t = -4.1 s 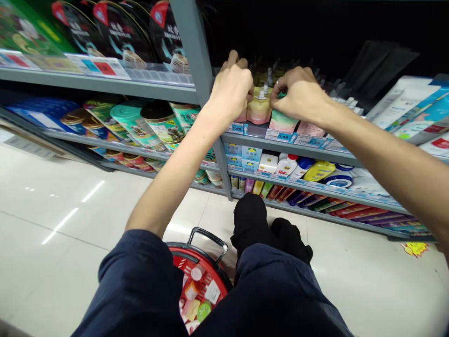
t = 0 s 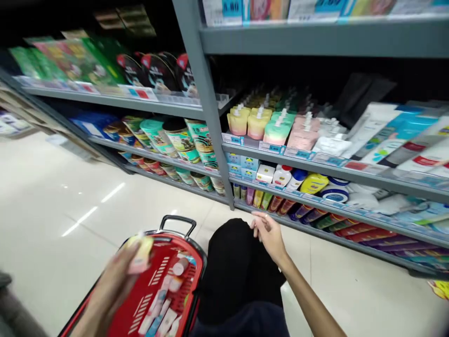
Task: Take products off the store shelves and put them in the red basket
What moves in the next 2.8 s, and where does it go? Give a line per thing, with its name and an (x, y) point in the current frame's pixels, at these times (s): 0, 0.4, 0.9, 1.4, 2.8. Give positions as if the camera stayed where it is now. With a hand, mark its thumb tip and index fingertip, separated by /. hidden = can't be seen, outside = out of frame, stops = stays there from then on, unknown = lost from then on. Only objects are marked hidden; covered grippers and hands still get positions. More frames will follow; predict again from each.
yellow and pink spouted pouch: (140, 254) (274, 256) (264, 196) (244, 119) (250, 135)
left hand: (150, 247)/(170, 242) (254, 206)/(277, 232) (260, 182)/(256, 172) (245, 112)/(242, 109) (245, 126)/(247, 122)
right hand: (256, 219)/(251, 214) (286, 226)/(279, 228) (273, 180)/(274, 182) (259, 111)/(258, 112) (260, 125)/(261, 125)

